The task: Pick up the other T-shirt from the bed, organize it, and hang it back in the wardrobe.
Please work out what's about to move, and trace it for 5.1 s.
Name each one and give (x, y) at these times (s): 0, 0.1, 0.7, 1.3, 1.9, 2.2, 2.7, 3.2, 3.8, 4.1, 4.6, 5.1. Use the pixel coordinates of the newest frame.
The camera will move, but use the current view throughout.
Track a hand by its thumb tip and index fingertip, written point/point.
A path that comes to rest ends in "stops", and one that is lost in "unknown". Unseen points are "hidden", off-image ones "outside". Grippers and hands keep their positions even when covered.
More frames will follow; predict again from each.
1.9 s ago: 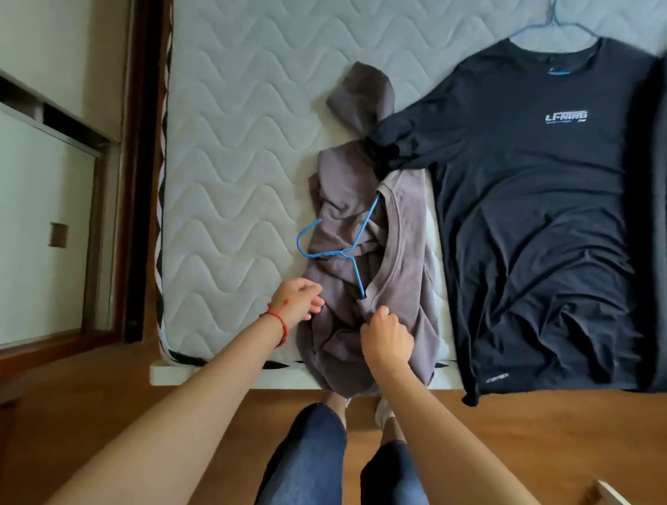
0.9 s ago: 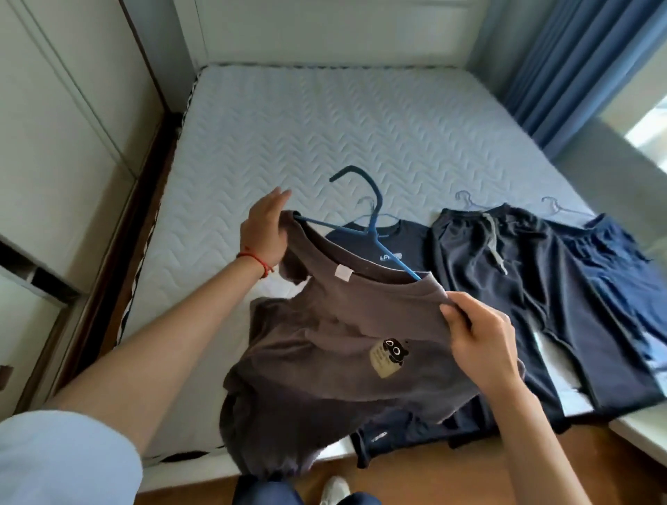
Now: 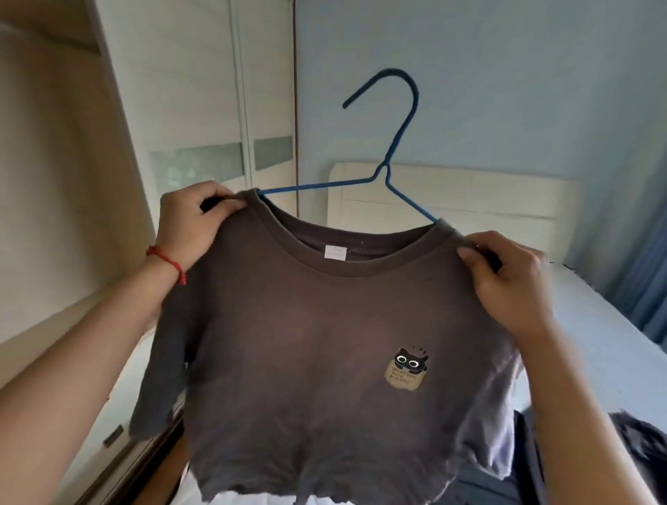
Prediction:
gray-purple cat-print T-shirt on a blue hanger: (333, 375) (320, 370) (310, 378) (319, 412) (319, 441) (319, 441) (316, 457) (308, 467) (306, 491) (308, 481) (310, 463) (311, 449)
left hand: (241, 199)/(241, 197) (240, 210)/(240, 209) (271, 304)/(269, 305) (297, 348)/(293, 348) (299, 385)/(298, 374) (270, 451)/(262, 450) outside outside outside outside (291, 479)/(290, 469) (346, 489)/(348, 468)
right hand: (464, 248)/(460, 246) (445, 259)/(441, 256) (371, 314)/(371, 317) (370, 358)/(372, 363) (367, 390)/(368, 384) (383, 470)/(385, 462) outside outside outside outside outside/(369, 487) (405, 464)/(418, 462)

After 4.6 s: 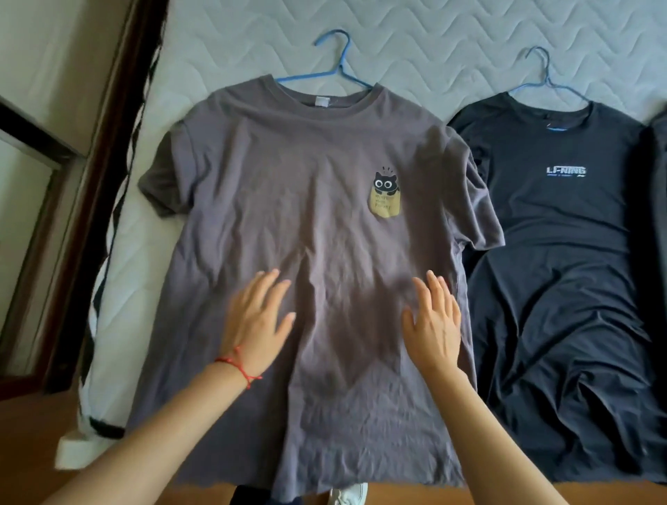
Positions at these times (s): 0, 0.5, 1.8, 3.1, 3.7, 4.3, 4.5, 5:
gray-purple cat-print T-shirt on a blue hanger: (318, 276) (312, 250) (321, 240) (328, 241) (312, 242) (316, 247) stops
left hand: (291, 312)/(283, 288) (378, 285)/(373, 254) (375, 285)/(376, 249) (146, 176)/(131, 173) (72, 182)/(66, 196) (82, 196)/(77, 211) (110, 214)/(114, 222) (229, 208)/(219, 182)
right hand: (409, 310)/(418, 283) (479, 245)/(499, 238) (549, 164)/(568, 153) (290, 231)/(301, 208) (292, 232)/(305, 210) (292, 232)/(304, 209) (292, 232)/(304, 209) (277, 208)/(287, 194)

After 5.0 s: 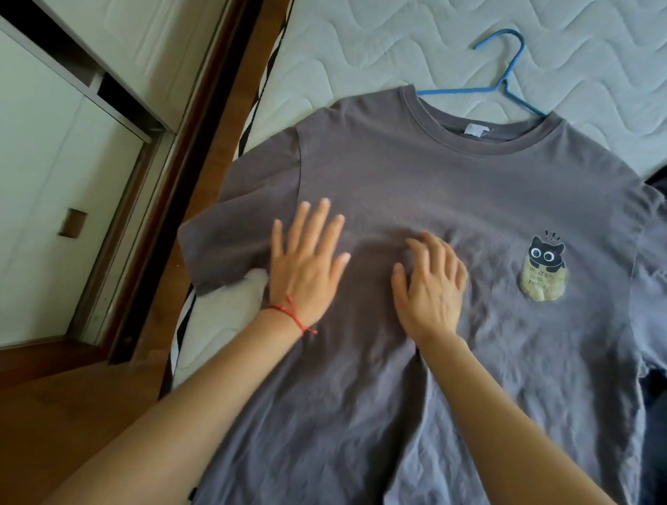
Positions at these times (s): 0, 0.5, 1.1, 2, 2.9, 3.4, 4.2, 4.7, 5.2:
gray-purple cat-print T-shirt on a blue hanger: (438, 323) (438, 323) (455, 284) (529, 311) (551, 314) (555, 312) outside hidden hidden
black Li-Ning T-shirt on a blue hanger: (657, 427) (657, 427) (657, 427) (657, 427) (657, 427) outside outside hidden hidden
left hand: (343, 255)/(335, 218) (366, 241)/(335, 207) (490, 93)/(503, 98) (564, 77)/(584, 90) (555, 92)/(581, 108) (557, 84)/(584, 104) outside unknown
right hand: (399, 263)/(410, 243) (501, 256)/(524, 228) (501, 259)/(515, 233) outside outside outside outside unknown

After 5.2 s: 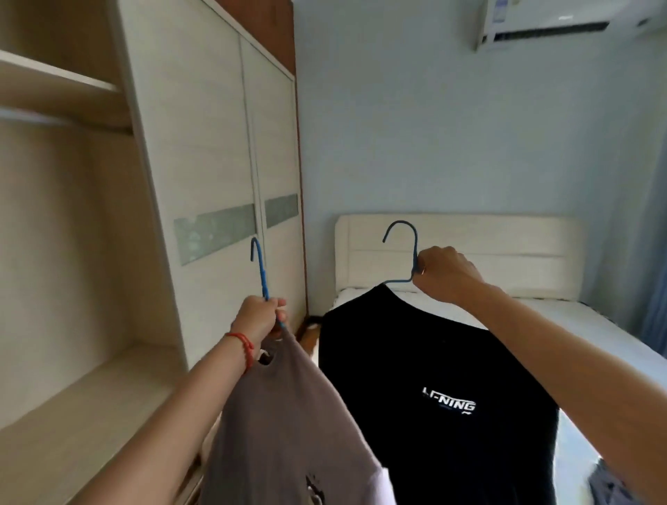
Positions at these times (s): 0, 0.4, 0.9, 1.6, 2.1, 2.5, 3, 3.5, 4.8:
gray-purple cat-print T-shirt on a blue hanger: (292, 443) (196, 445) outside outside outside outside (18, 310) (49, 253) (100, 196)
black Li-Ning T-shirt on a blue hanger: (448, 427) (368, 425) (153, 394) (19, 307) (41, 272) (14, 274) (44, 272) (109, 229) (130, 188)
left hand: (273, 300)/(286, 303) (177, 287)/(180, 291) outside outside outside outside (1, 214)/(15, 213) (35, 184)/(42, 183) (68, 133)/(76, 138)
right hand: (419, 272)/(418, 275) (317, 283)/(326, 284) (166, 245)/(176, 250) (107, 206)/(109, 212) (90, 197)/(90, 203) (83, 196)/(82, 201) (93, 199)/(92, 205) (109, 177)/(109, 182) (96, 137)/(97, 138)

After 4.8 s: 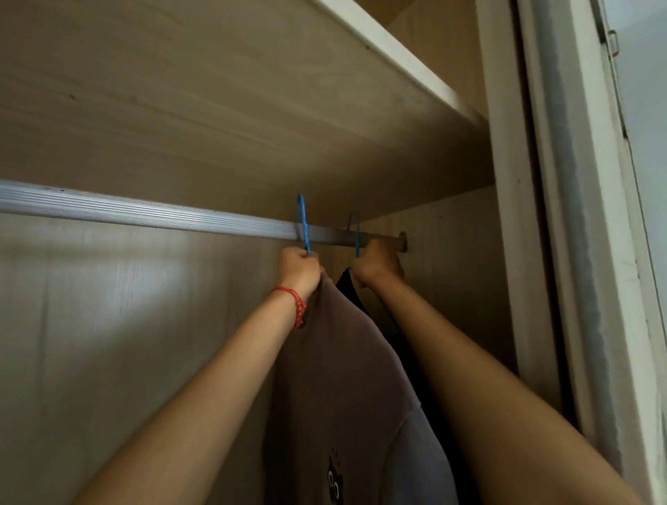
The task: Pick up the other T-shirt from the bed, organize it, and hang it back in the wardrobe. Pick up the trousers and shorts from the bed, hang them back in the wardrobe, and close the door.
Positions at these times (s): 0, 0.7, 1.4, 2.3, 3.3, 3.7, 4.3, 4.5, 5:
gray-purple cat-print T-shirt on a blue hanger: (349, 411) (336, 424) (279, 444) (245, 487) outside outside outside outside hidden
black Li-Ning T-shirt on a blue hanger: (417, 385) (390, 376) (374, 416) (391, 443) (390, 461) (390, 461) (390, 461) hidden hidden
left hand: (313, 255)/(325, 264) (306, 279)/(314, 278) (255, 278)/(264, 281) (222, 272)/(228, 297) outside unknown
right hand: (357, 260)/(358, 261) (344, 272)/(346, 268) (359, 273)/(359, 271) (356, 276)/(351, 283) outside outside unknown

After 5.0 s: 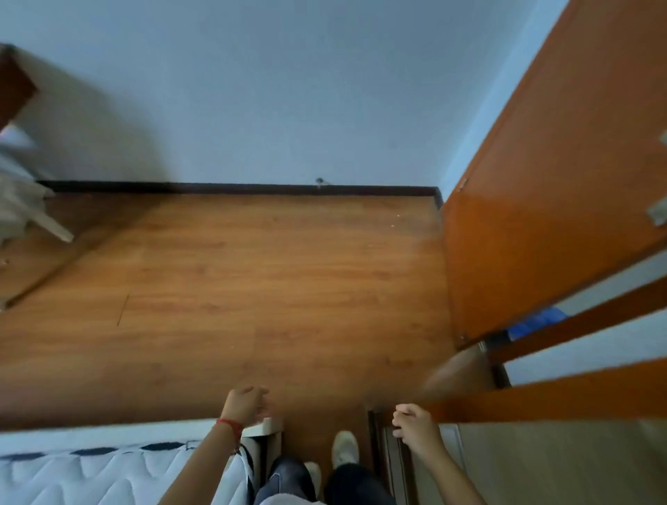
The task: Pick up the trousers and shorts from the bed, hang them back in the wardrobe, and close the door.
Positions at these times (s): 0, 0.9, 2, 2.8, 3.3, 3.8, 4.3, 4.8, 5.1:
left hand: (263, 396)/(269, 399) (168, 306)/(172, 304) outside outside outside outside outside outside outside
right hand: (396, 414)/(394, 412) (274, 238)/(275, 243) outside outside outside outside outside outside outside

